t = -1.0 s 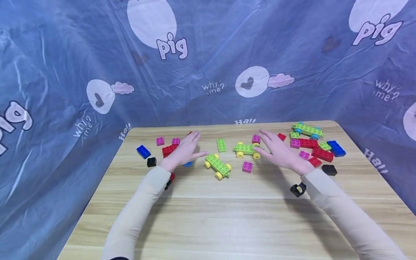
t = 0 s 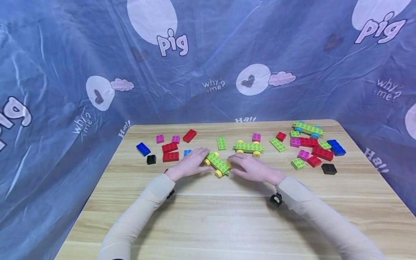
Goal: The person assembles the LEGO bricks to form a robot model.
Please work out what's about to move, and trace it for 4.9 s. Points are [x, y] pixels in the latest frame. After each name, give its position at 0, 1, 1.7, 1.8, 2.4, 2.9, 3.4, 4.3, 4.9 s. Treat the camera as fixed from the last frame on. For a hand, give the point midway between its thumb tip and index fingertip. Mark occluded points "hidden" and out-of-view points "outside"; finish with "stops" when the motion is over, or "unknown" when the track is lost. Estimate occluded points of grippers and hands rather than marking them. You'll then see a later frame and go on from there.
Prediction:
left hand: [214, 160] [215, 157] [215, 159] [215, 159] [220, 160] [220, 166] stops
right hand: [233, 167] [234, 169] [233, 172] [233, 173] [233, 176] [233, 175] [234, 175] [252, 163] [252, 168]

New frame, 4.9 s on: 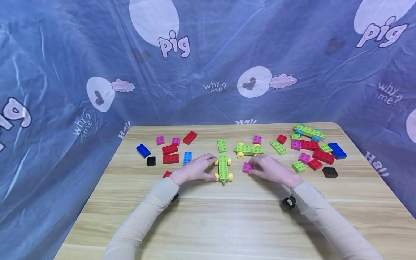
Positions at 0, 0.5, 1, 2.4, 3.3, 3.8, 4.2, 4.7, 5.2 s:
pink square brick: [248, 168] [248, 167] [246, 165] [228, 159] [225, 159] stops
right hand: [253, 170] [253, 169] [252, 166] [234, 160] [230, 161] stops

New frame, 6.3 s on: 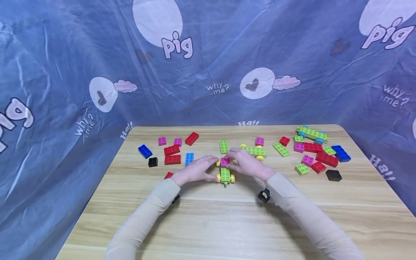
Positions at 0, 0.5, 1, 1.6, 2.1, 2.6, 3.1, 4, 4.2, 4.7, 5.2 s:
right hand: [230, 164] [229, 163] [230, 163] [233, 161] [238, 149] [235, 146] [230, 148] [233, 152] [233, 152] [233, 151] [236, 149]

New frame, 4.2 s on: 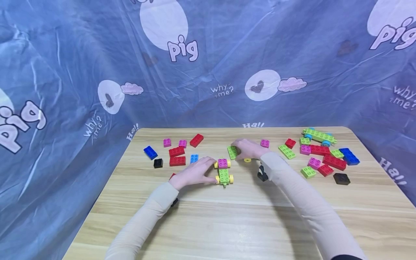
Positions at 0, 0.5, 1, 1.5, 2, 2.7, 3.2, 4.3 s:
lime green rectangular plate: [232, 152] [233, 152] [235, 150] [237, 150] [236, 156] [235, 160] [234, 160] hidden

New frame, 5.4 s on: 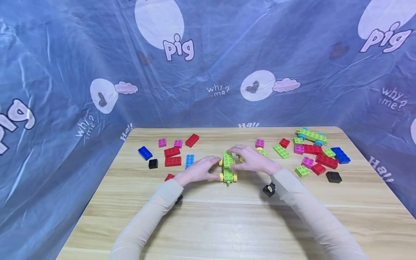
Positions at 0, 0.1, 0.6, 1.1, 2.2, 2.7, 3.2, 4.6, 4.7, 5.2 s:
right hand: [232, 161] [232, 161] [232, 161] [232, 161] [232, 161] [232, 161] [233, 161] [282, 135] [285, 135] [290, 142]

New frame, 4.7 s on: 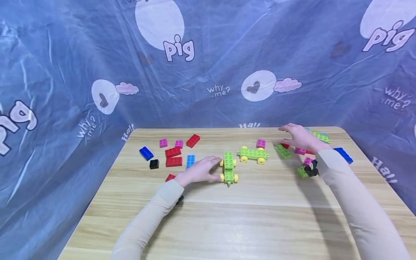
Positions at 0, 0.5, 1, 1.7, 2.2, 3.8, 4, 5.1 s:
red square brick: [285, 145] [285, 145] [286, 142] [288, 140] [284, 138] [253, 150] [250, 151] [233, 153]
right hand: [286, 136] [291, 143] [290, 145] [292, 140] [288, 139] [257, 151] [254, 152] [237, 154]

